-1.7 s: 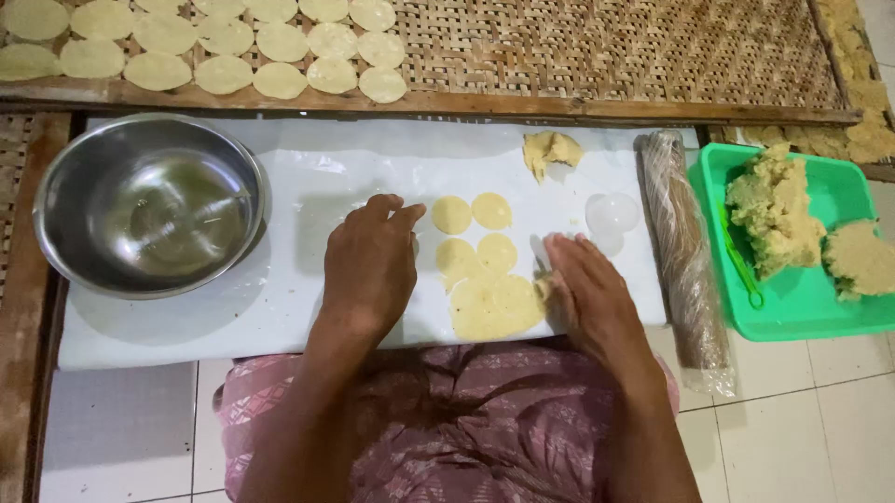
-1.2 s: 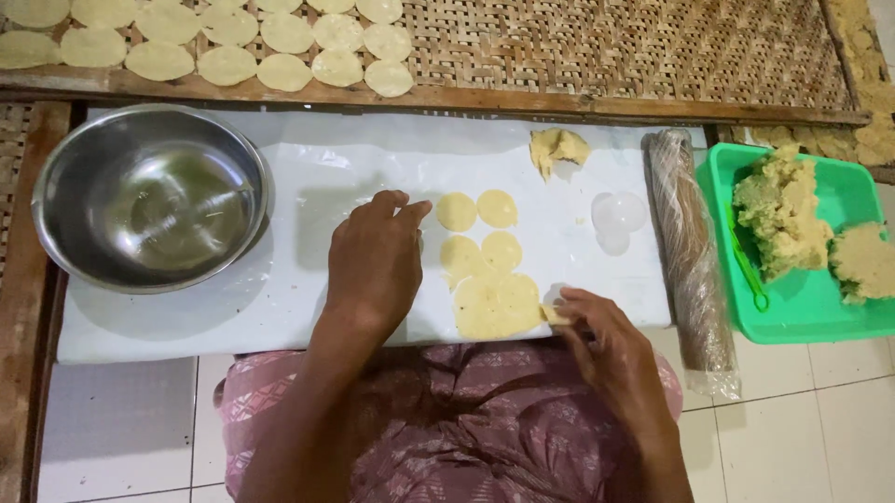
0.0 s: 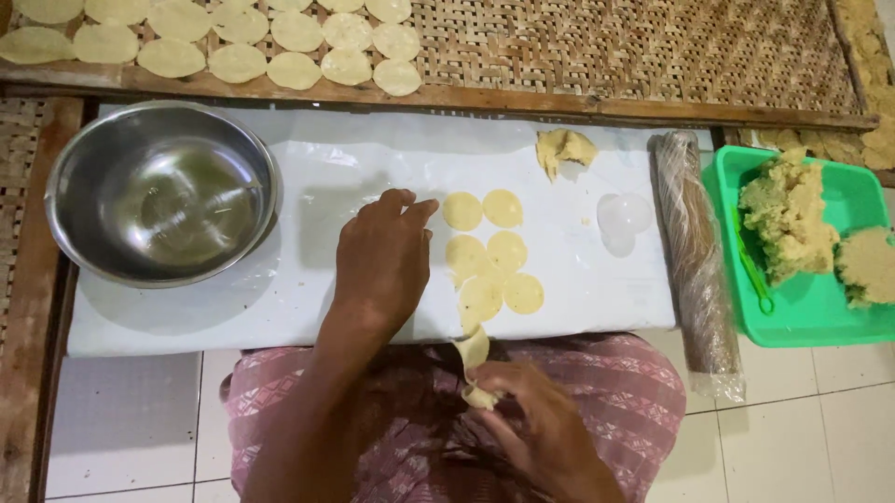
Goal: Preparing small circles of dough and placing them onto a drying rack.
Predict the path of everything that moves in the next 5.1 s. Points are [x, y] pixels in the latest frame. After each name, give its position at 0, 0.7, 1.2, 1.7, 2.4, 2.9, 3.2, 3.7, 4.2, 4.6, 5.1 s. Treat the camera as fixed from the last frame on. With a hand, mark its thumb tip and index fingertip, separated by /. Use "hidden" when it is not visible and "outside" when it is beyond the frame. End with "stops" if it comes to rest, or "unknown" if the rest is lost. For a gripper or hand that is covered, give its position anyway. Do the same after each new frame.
strip of excess dough: [477, 374] [649, 185] [583, 152] [577, 151] [577, 151] hidden hidden hidden hidden hidden hidden
right hand: [471, 413]/[485, 379] [657, 186]/[658, 171] [593, 148]/[588, 132] [600, 150]/[602, 122] [561, 255]/[528, 224] [541, 239]/[554, 240] [492, 280]/[468, 264] [485, 288]/[473, 276] [479, 284]/[492, 276] [488, 276]/[477, 263] [479, 296]/[480, 278]

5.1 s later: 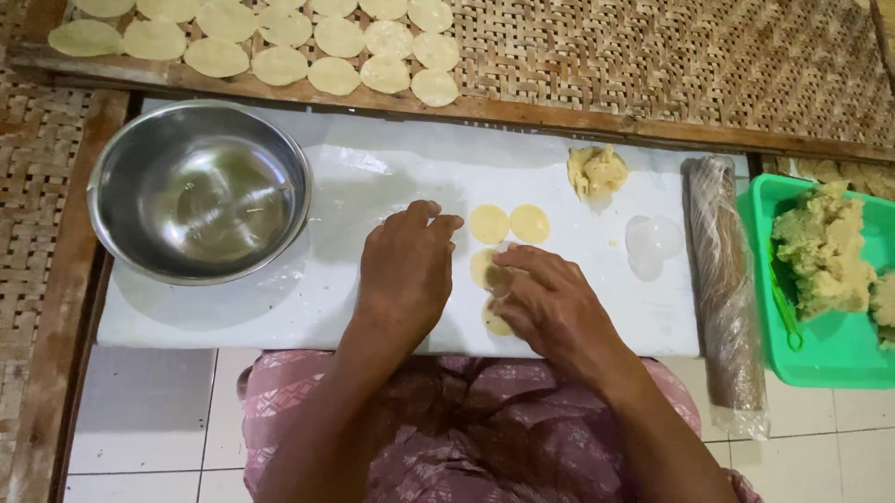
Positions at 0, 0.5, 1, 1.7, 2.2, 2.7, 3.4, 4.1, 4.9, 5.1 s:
right hand: [497, 314]/[498, 295] [550, 278]/[550, 263] [546, 296]/[542, 276] [547, 306]/[544, 274] [553, 298]/[536, 263] [526, 309]/[511, 270] [519, 305]/[506, 262] [520, 305]/[506, 264] [572, 307]/[534, 283] [602, 305]/[567, 279]

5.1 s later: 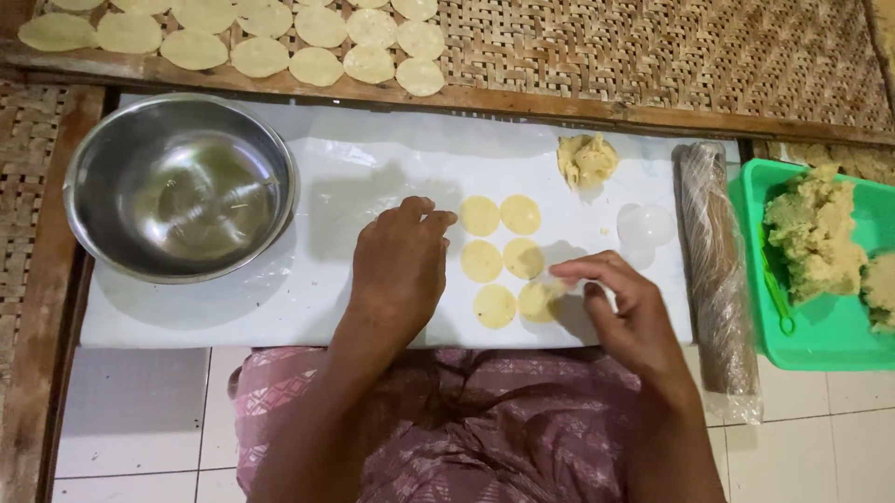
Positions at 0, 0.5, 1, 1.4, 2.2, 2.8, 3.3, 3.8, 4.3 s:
right hand: [594, 296]/[558, 271] [623, 174]/[625, 157] [632, 185]/[618, 165] [624, 173]/[623, 167] [657, 183]/[632, 155] [619, 178]/[629, 170] [639, 171]/[628, 162] [634, 171]/[602, 116] [639, 140]/[614, 128]

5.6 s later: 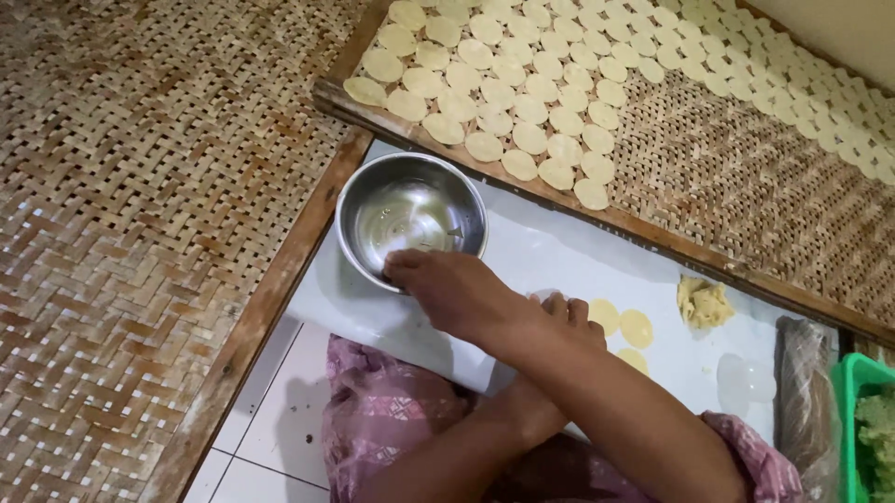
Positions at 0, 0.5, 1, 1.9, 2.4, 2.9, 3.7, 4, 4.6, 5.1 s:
thin round dough circle: [636, 328] [636, 328] [636, 328] [636, 328] [636, 328] [636, 328] [667, 317] [660, 309] [636, 308] [634, 297]
left hand: [598, 364]/[580, 331] [584, 309]/[581, 303] [594, 267]/[587, 228] [655, 329]/[651, 320] [579, 305]/[578, 286] [557, 294]/[588, 262] [576, 294]/[596, 279] [602, 288]/[598, 273] [624, 300]/[621, 265] [627, 296]/[633, 261]
right hand: [415, 286]/[378, 264] [530, 251]/[538, 244] [602, 345]/[576, 303] [709, 317]/[711, 325] [690, 326]/[682, 319] [645, 312]/[647, 301] [685, 320]/[688, 300] [689, 319]/[685, 303] [682, 336]/[673, 318] [700, 319]/[711, 272]

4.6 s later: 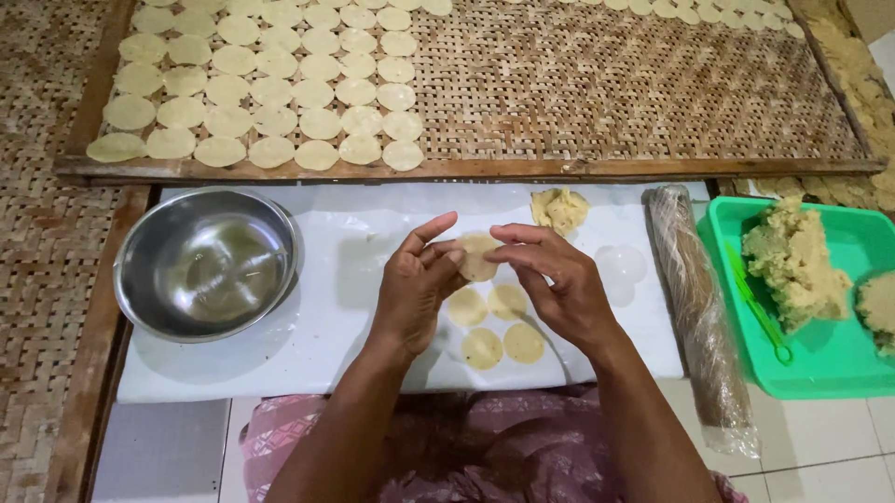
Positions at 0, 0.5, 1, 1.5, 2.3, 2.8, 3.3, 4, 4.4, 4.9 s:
thin round dough circle: [477, 256] [465, 248] [458, 256] [476, 118] [418, 10] [424, 9] [421, 10] outside [418, 8] [416, 7]
left hand: [457, 254]/[451, 220] [450, 252]/[448, 215] [453, 265]/[452, 229] [442, 239]/[447, 210] [443, 266]/[452, 234] stops
right hand: [513, 269]/[492, 257] [522, 246]/[523, 196] [495, 260]/[494, 220] [510, 123]/[506, 105] [458, 28]/[458, 16] [462, 25]/[461, 13] [464, 26]/[458, 13] [449, 4]/outside [466, 26]/[463, 15] [465, 23]/[460, 16]

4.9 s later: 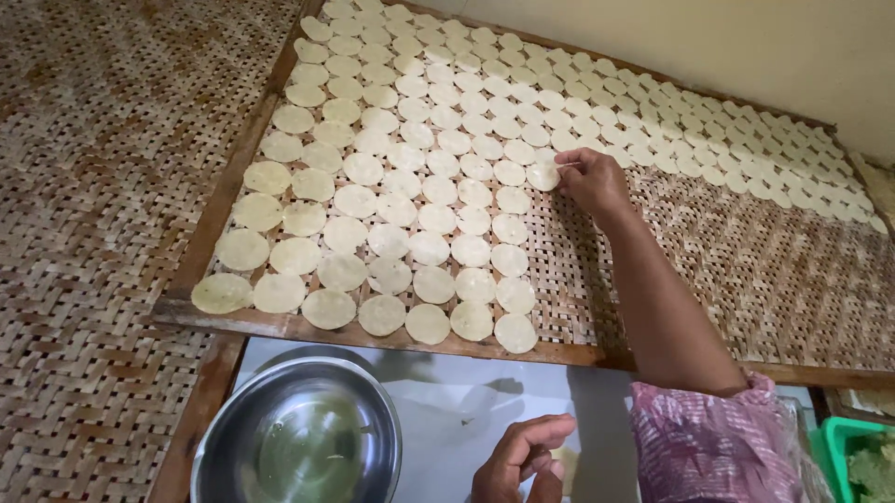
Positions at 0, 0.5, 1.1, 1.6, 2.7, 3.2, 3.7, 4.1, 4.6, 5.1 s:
thin round dough circle: [544, 173] [542, 174] [548, 196] stops
thin round dough circle: [565, 462] [565, 462] [565, 462] [565, 462] [565, 462] [572, 468] [574, 437] [565, 427] [585, 369] [538, 199]
left hand: [547, 469]/[563, 429] [544, 457]/[560, 428] [592, 478]/[571, 467] [573, 476]/[579, 448] [563, 476]/[570, 444] [566, 477]/[575, 449] [551, 429]/[565, 396] [536, 419]/[555, 394] [544, 434]/[543, 396] [546, 444]/[547, 407]
right hand: [562, 171]/[556, 162] [570, 171]/[559, 164] [652, 407]/[653, 406] outside/[588, 494] [590, 497]/[582, 481] outside/[589, 491] [613, 446]/[595, 438] [610, 435]/[587, 400] [608, 375]/[594, 346] [563, 197]/[554, 187]

